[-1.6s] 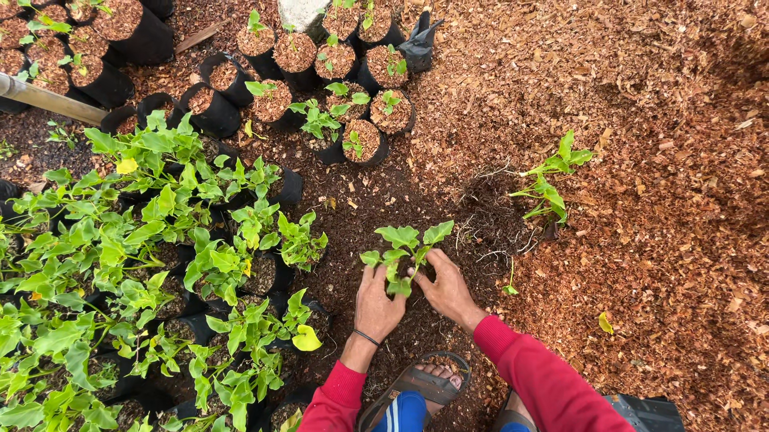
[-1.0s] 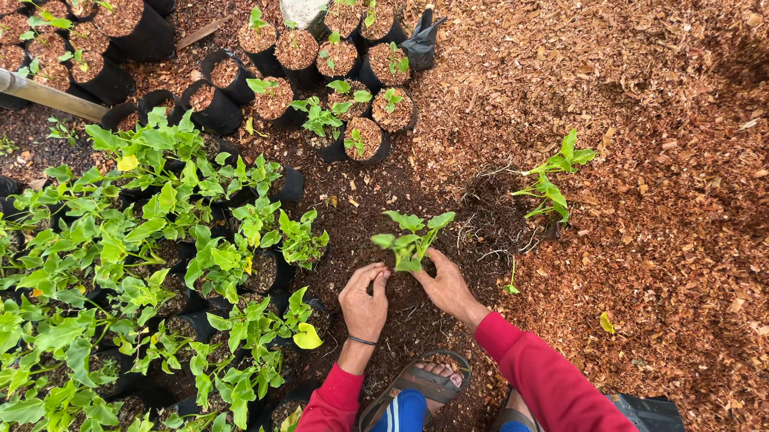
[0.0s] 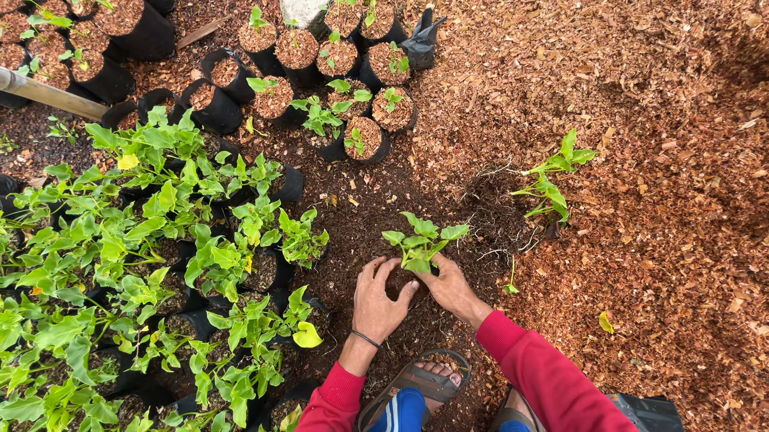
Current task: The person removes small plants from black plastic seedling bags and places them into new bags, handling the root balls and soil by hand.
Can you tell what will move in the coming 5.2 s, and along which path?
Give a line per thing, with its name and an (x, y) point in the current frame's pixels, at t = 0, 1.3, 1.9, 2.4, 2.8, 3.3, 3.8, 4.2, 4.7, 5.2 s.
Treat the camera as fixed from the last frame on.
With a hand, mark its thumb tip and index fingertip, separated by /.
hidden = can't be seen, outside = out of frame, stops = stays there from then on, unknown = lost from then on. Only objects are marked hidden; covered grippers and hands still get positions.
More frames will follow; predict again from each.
larger seedling with root ball: (423, 250) (428, 245) (441, 244) (429, 262) (438, 247) (430, 268) (441, 255) (447, 248) (451, 245) (462, 242)
smaller seedling with root ball: (400, 253) (368, 261) (367, 261) (370, 283) (371, 269) (375, 278) (369, 266) (364, 264) (362, 262) (348, 260)
left hand: (415, 289)/(400, 268) (388, 280)/(383, 271) (387, 282)/(383, 274) (397, 292)/(394, 285) (395, 293)/(391, 287) (403, 296)/(396, 288) (389, 296)/(387, 286) (380, 286)/(380, 282) (379, 283)/(378, 279) (368, 280)/(368, 275)
right hand: (413, 275)/(409, 266) (410, 275)/(414, 262) (418, 268)/(423, 259) (407, 287)/(411, 267) (418, 282)/(423, 268) (411, 288)/(415, 264) (422, 286)/(425, 265) (422, 282)/(427, 264) (428, 280)/(434, 264) (430, 269)/(442, 257)

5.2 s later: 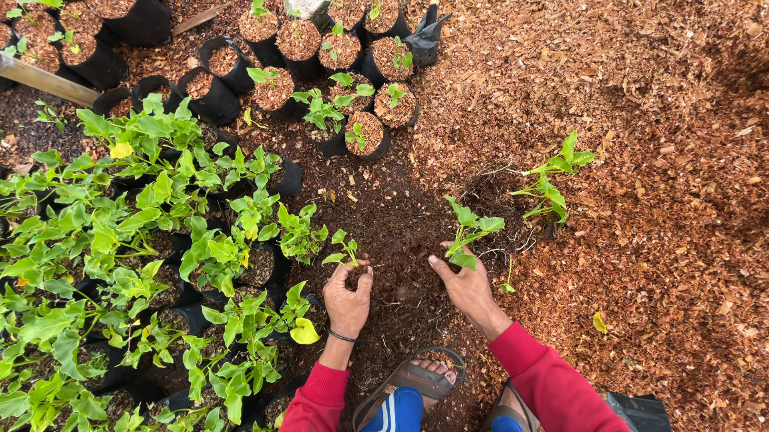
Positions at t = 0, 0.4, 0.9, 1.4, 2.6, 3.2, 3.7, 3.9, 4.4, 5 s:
larger seedling with root ball: (463, 241) (499, 241) (485, 270) (483, 299) (432, 260) (393, 254) (418, 258) (414, 259) (418, 264) (383, 243)
smaller seedling with root ball: (348, 257) (312, 257) (265, 252) (454, 182) (547, 179) stops
left hand: (368, 277)/(368, 272) (335, 277)/(334, 272) (277, 260)/(269, 256) (456, 207)/(448, 200) (400, 282)/(397, 275) (409, 284)/(411, 266) (419, 292)/(418, 275) (418, 289)/(416, 280) (409, 291)/(407, 279) (385, 275)/(380, 268)
right hand: (431, 268)/(442, 256) (461, 257)/(474, 248) (456, 294)/(457, 278) (440, 322)/(447, 307) (425, 281)/(423, 272) (424, 283)/(420, 267) (426, 285)/(425, 282) (427, 283)/(425, 287) (419, 290)/(421, 282) (413, 306)/(441, 327)

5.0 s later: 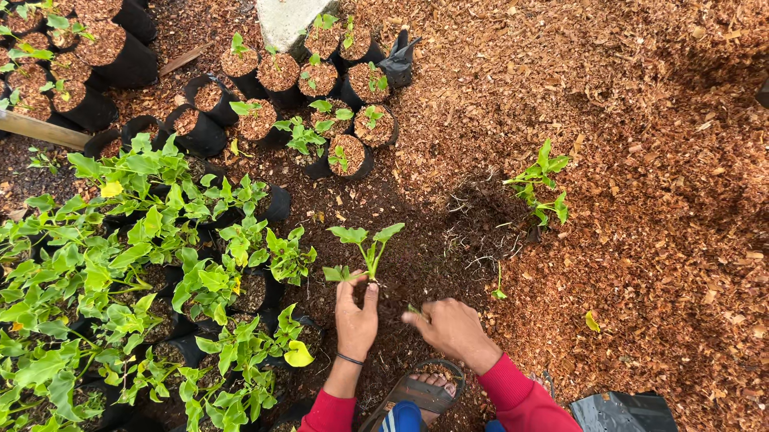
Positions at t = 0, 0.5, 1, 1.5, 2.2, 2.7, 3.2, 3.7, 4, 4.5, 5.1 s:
larger seedling with root ball: (368, 260) (315, 265) (446, 240) (546, 168) stops
small leafy plant in black bag: hidden hidden hidden outside outside outside (293, 430) outside outside stops
tall leafy plant in black bag: (242, 349) (242, 349) (242, 349) (242, 349) (242, 349) (242, 349) (242, 349) (242, 349) (242, 349) (256, 343) (322, 376)
left hand: (374, 292)/(370, 285) (356, 284)/(340, 274) (439, 290)/(442, 251) (403, 310)/(401, 292) outside (338, 409)/outside (337, 412)/(302, 422) (300, 407)/(266, 430) (301, 403)/(269, 405) (266, 378)/(264, 361) (311, 425)/(309, 407)
right hand: (404, 321)/(433, 339) (386, 345)/(388, 346) (430, 271)/(430, 253) (536, 180)/(548, 193) (428, 324)/(424, 293) (379, 396)/(375, 381) (369, 404)/(366, 381) (362, 399)/(362, 380) (368, 390)/(366, 373) (360, 394)/(359, 377) outside/(329, 326)

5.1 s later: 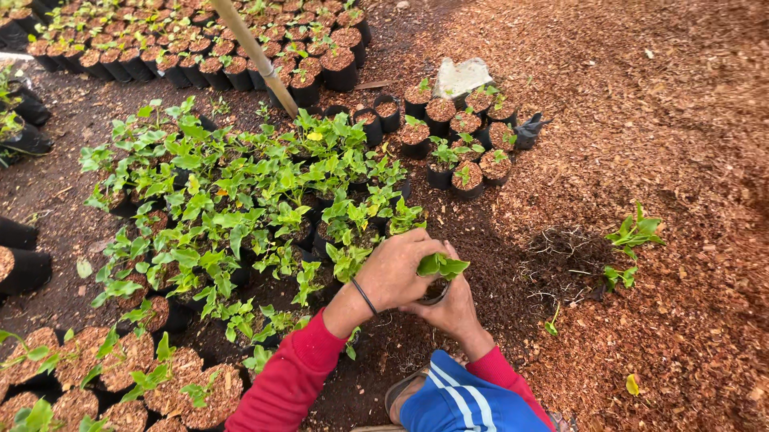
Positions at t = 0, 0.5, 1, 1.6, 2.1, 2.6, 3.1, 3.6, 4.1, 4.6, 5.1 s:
tall leafy plant in black bag: (433, 278) (447, 280) (440, 287) (437, 289) (444, 297) (445, 296) (442, 320) (444, 324) (453, 330) (456, 328) (439, 341)
left hand: (439, 278)/(446, 264) (460, 329)/(432, 273) (449, 315)/(420, 282) (457, 326)/(416, 287) (463, 337)/(431, 289) (463, 339)/(432, 288) (430, 353)/(418, 296) (431, 351)/(434, 303) (451, 356)/(455, 306) (461, 361)/(455, 315) (439, 373)/(437, 333)
right hand: (399, 313)/(450, 250) (446, 313)/(456, 267) (440, 305)/(445, 289) (459, 303)/(459, 300) (448, 305)/(451, 302) (463, 303)/(467, 309) (473, 307)/(463, 303) (469, 327)/(459, 308) (472, 319)/(456, 307) (468, 318)/(453, 306) (495, 298)/(489, 299)

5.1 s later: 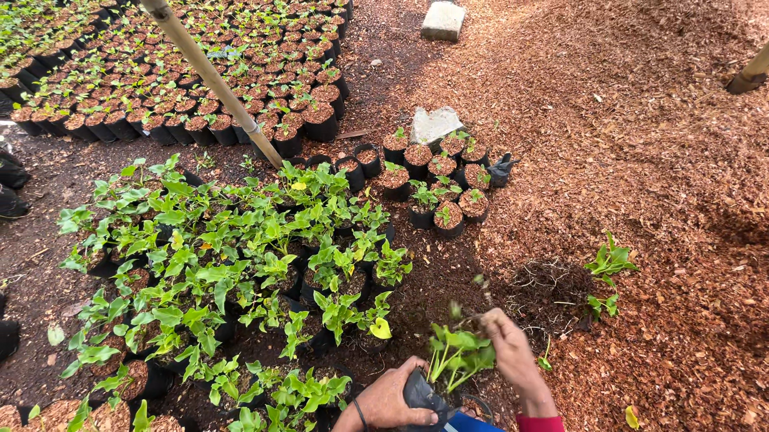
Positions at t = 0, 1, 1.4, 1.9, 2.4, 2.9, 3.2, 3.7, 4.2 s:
tall leafy plant in black bag: (433, 388) (401, 332) (419, 329) (478, 349) (498, 359) (486, 360) (483, 359) (496, 358) (497, 353)
left hand: (436, 423)/(430, 379) (424, 363)/(388, 326) (445, 367)/(415, 336) (493, 378)/(484, 335) (464, 361)/(470, 355) (447, 369)/(448, 367) (432, 364)/(443, 366) (457, 379)/(468, 379) (461, 381)/(459, 376)

